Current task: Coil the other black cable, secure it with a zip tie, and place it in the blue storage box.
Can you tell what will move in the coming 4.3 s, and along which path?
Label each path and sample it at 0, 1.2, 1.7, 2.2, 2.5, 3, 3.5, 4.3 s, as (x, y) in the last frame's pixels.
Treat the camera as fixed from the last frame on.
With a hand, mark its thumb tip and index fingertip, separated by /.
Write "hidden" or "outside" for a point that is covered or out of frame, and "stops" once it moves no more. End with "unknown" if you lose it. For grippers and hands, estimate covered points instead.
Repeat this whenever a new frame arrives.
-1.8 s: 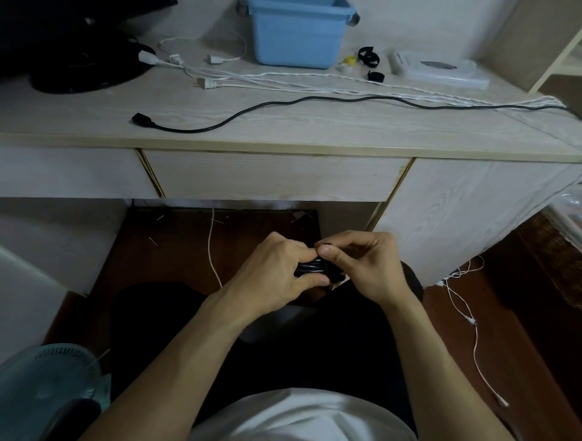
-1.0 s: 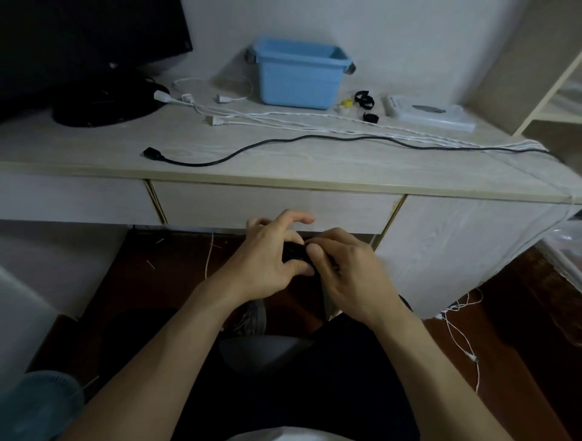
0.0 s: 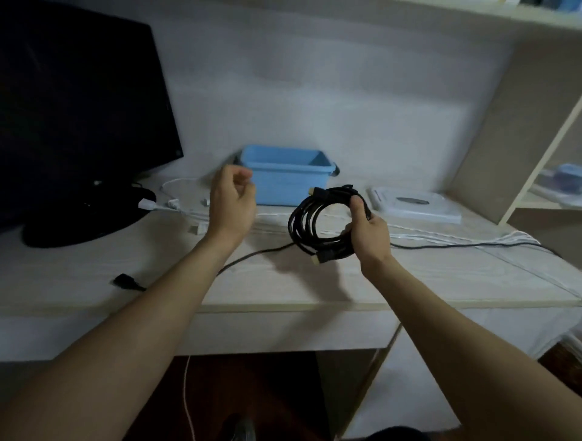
coiled black HDMI cable: (327, 224) (268, 160) (274, 160) (279, 161) (279, 161) (279, 161) (279, 161) hidden
long black extension cable: (409, 247) (409, 247) (409, 247) (346, 237) (358, 247) (345, 237) (410, 205) (545, 272)
left hand: (248, 185)/(248, 178) (269, 205)/(255, 172) (267, 203)/(258, 174) (256, 198)/(256, 193) (284, 215)/(278, 216) (254, 227)/(235, 246) (289, 211)/(297, 221) (415, 256)/(414, 263)
right hand: (353, 198)/(345, 222) (274, 153)/(281, 165) (256, 152)/(272, 158) (295, 242)/(302, 246) (309, 226)/(317, 239) (365, 239)/(375, 247) (484, 217)/(481, 247) outside

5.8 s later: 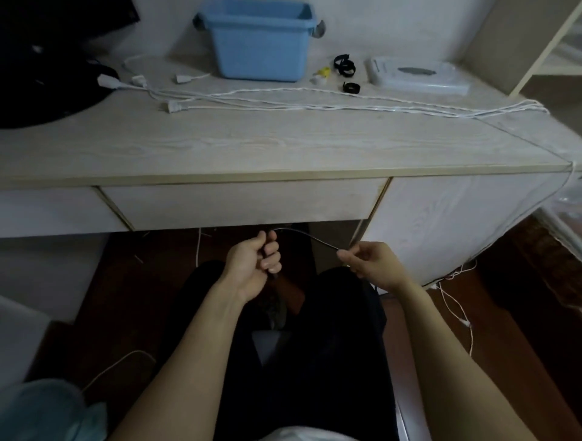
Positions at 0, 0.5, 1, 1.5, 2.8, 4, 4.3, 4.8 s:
long black extension cable: (311, 237) (280, 274) (271, 301) (295, 309) (246, 285) (278, 294) (224, 271) (233, 264)
left hand: (266, 233)/(277, 238) (212, 251)/(227, 254) (268, 273)/(280, 272) (299, 290)/(300, 328) (231, 258)/(237, 253) (259, 268)/(254, 290) (187, 267)/(183, 284) (212, 246)/(219, 251)
right hand: (337, 252)/(346, 264) (336, 294)/(338, 308) (281, 336)/(288, 341) (289, 312)/(301, 297) (272, 340)/(269, 333) (303, 275)/(296, 298) (316, 294)/(318, 301) (275, 334)/(286, 349)

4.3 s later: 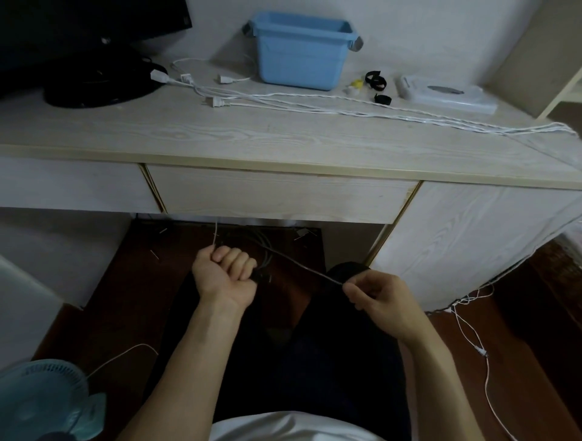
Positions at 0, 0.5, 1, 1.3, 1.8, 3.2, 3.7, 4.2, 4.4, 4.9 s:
long black extension cable: (256, 252) (268, 244) (306, 295) (309, 295) (304, 285) (286, 296) (289, 296) (254, 259) (239, 255) (273, 274)
left hand: (220, 245)/(218, 259) (248, 225)/(255, 230) (313, 261)/(318, 304) (310, 258)/(308, 285) (300, 256)/(293, 278) (294, 273)/(293, 289) (287, 256)/(269, 286) (232, 233)/(230, 252) (213, 240)/(208, 255) (266, 238)/(270, 248)
right hand: (345, 284)/(346, 291) (303, 317)/(314, 333) (324, 270)/(329, 274) (324, 273)/(314, 281) (325, 275)/(317, 274) (288, 318)/(290, 323) (316, 274)/(324, 287) (329, 273)/(334, 292) (324, 277)/(325, 287) (282, 322)/(279, 322)

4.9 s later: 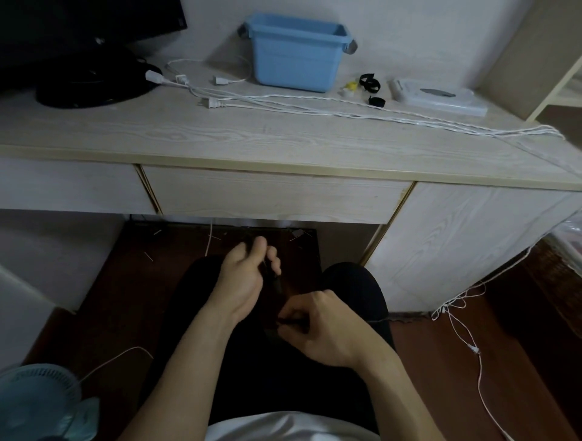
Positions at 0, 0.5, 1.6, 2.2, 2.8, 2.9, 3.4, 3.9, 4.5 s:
long black extension cable: (270, 275) (274, 277) (297, 299) (308, 292) (229, 243) (232, 246) (293, 289) (300, 292) (311, 283)
left hand: (262, 239)/(266, 248) (266, 247)/(283, 250) (306, 261)/(297, 290) (305, 257)/(294, 275) (193, 235)/(204, 243) (199, 235)/(208, 239) (293, 275)/(297, 296) (296, 248)/(286, 278) (305, 245)/(307, 269)
right hand: (279, 322)/(277, 322) (296, 310)/(297, 308) (315, 283)/(309, 283) (322, 264)/(316, 287) (339, 280)/(346, 299) (317, 300)/(331, 321) (312, 284)/(315, 293) (320, 263)/(308, 268) (325, 260)/(315, 276)

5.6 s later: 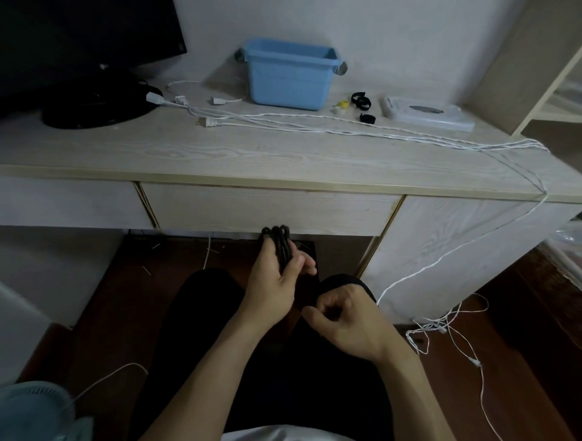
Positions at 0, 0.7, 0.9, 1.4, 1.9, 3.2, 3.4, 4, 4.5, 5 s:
long black extension cable: (281, 250) (299, 308) (299, 292) (303, 292) (265, 259) (219, 270) (222, 276) (301, 294) (271, 254) (267, 262)
thin white cable: (461, 246) (461, 246) (461, 246) (461, 246) (461, 246) (420, 303) (421, 302) (464, 257) stops
left hand: (297, 256)/(297, 252) (306, 269)/(296, 294) (294, 253)/(294, 279) (292, 251)/(297, 279) (241, 225)/(250, 249) (188, 259)/(201, 261) (192, 265)/(206, 266) (307, 250)/(293, 282) (251, 216)/(263, 245) (249, 231)/(261, 251)
right hand: (304, 305)/(326, 329) (328, 293)/(337, 297) (347, 272)/(342, 288) (334, 271)/(336, 299) (369, 295)/(371, 313) (429, 306)/(426, 319) (426, 285)/(427, 295) (326, 281)/(340, 258) (420, 266)/(417, 282) (469, 255)/(457, 271)

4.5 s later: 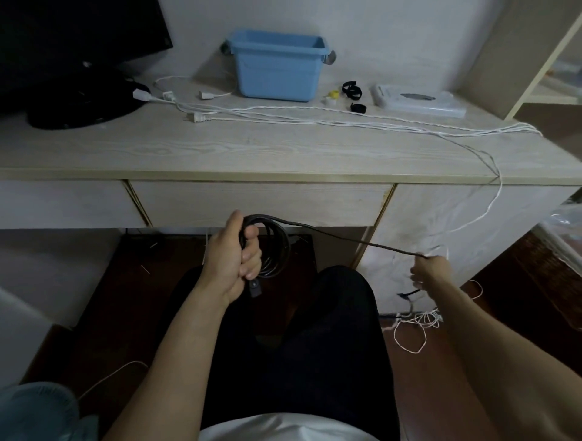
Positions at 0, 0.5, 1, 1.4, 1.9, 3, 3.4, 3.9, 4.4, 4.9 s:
long black extension cable: (265, 247) (261, 256) (270, 273) (268, 276) (280, 285) (245, 252) (282, 274) (291, 284) (235, 261) (283, 296)
left hand: (241, 209)/(253, 238) (240, 225)/(252, 245) (262, 238)/(267, 263) (262, 244)/(262, 267) (275, 247)/(267, 277) (228, 232)/(233, 239) (289, 274)/(290, 278) (275, 242)/(274, 272) (217, 239)/(222, 243) (289, 267)/(292, 300)
right hand: (415, 254)/(412, 270) (463, 242)/(451, 257) (445, 202)/(444, 206) (411, 228)/(427, 250) (325, 266)/(319, 272) (306, 287)/(300, 295) (287, 296)/(283, 297) (326, 267)/(322, 272) (299, 302)/(292, 298) (293, 286)/(302, 275)

